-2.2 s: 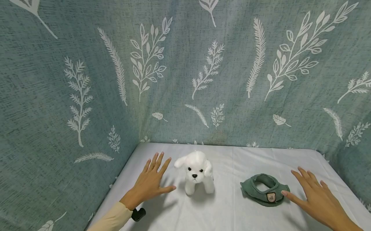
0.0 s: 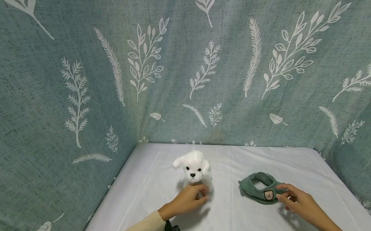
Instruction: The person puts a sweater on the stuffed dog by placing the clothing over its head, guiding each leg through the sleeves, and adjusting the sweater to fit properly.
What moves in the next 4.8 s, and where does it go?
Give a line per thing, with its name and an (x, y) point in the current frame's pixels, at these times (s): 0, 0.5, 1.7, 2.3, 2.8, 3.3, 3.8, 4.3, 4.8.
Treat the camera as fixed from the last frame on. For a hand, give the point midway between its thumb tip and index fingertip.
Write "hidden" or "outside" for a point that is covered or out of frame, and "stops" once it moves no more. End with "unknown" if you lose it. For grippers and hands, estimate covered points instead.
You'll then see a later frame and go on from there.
left hand: (204, 195) (218, 194) (244, 187) (249, 184) (253, 186) (252, 188) (251, 186) (250, 183) (247, 179)
right hand: (270, 190) (267, 189) (267, 184) (266, 184) (266, 185) (266, 189) (265, 188) (265, 186) (263, 182)

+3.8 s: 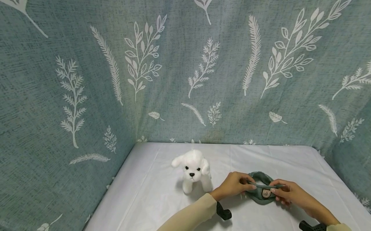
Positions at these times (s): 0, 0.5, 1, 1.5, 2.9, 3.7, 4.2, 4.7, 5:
green dog sweater: (262, 189) (262, 188) (259, 184) (258, 180) (251, 171) (239, 161) (229, 154) (217, 150) (210, 149)
left hand: (250, 185) (250, 183) (247, 178) (246, 175) (238, 167) (227, 155) (217, 149) (206, 144) (199, 144)
right hand: (264, 187) (264, 185) (262, 181) (262, 177) (256, 167) (245, 159) (235, 153) (223, 148) (216, 147)

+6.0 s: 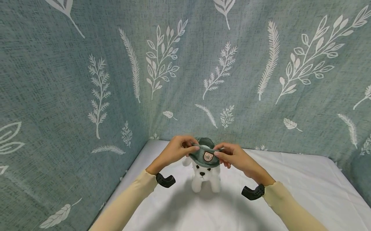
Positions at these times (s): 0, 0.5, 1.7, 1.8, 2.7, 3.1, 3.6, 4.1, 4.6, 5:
green dog sweater: (205, 153) (203, 157) (206, 171) (206, 171) (206, 172) stops
left hand: (195, 147) (191, 152) (197, 160) (196, 161) (194, 160) (194, 159) (195, 161) stops
right hand: (209, 152) (206, 153) (205, 159) (205, 159) (208, 159) (210, 158) (212, 158) (212, 159) (211, 161) (211, 162)

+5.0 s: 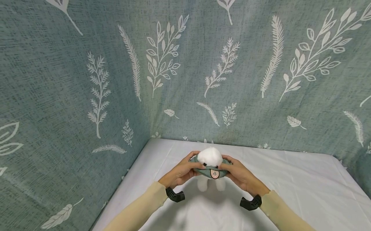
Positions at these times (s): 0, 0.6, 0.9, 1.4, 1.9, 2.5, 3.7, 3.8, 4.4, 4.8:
green dog sweater: (211, 172) (211, 172) (210, 174) (211, 174) (211, 176) (211, 177) (214, 182) (214, 182) (213, 182) (213, 177)
left hand: (199, 160) (199, 160) (198, 162) (201, 160) (200, 162) (200, 161) (200, 168) (200, 168) (203, 169) (203, 163)
right hand: (213, 161) (212, 161) (212, 163) (214, 161) (213, 162) (214, 162) (215, 168) stops

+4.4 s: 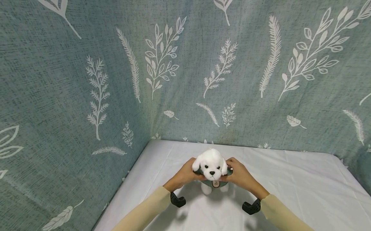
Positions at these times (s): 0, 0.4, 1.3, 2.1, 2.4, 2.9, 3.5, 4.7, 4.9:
white stuffed dog: (213, 173) (213, 169) (215, 180) (215, 184) (215, 184) (214, 183) (215, 187) (216, 189) (217, 189)
green dog sweater: (213, 183) (213, 178) (218, 171) (217, 169) (217, 168) (215, 167) (221, 167) (227, 172) (228, 173)
left hand: (202, 169) (202, 164) (209, 167) (208, 167) (207, 169) (205, 161) (218, 178) (219, 170) (221, 172)
right hand: (213, 172) (213, 169) (218, 169) (218, 171) (219, 170) (225, 171) (221, 173) (231, 168) (232, 172)

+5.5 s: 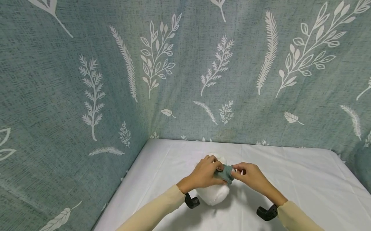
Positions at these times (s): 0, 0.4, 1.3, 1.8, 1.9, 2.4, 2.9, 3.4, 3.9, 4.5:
white stuffed dog: (214, 187) (215, 187) (216, 186) (218, 186) (219, 187) (218, 186) (219, 186) (220, 185) stops
left hand: (220, 176) (221, 174) (214, 173) (216, 173) (215, 174) (215, 174) (217, 175) (216, 169) (208, 172) (206, 174)
right hand: (225, 170) (226, 174) (226, 173) (228, 177) (229, 177) (229, 178) (231, 181) (233, 182) (237, 186) (225, 174)

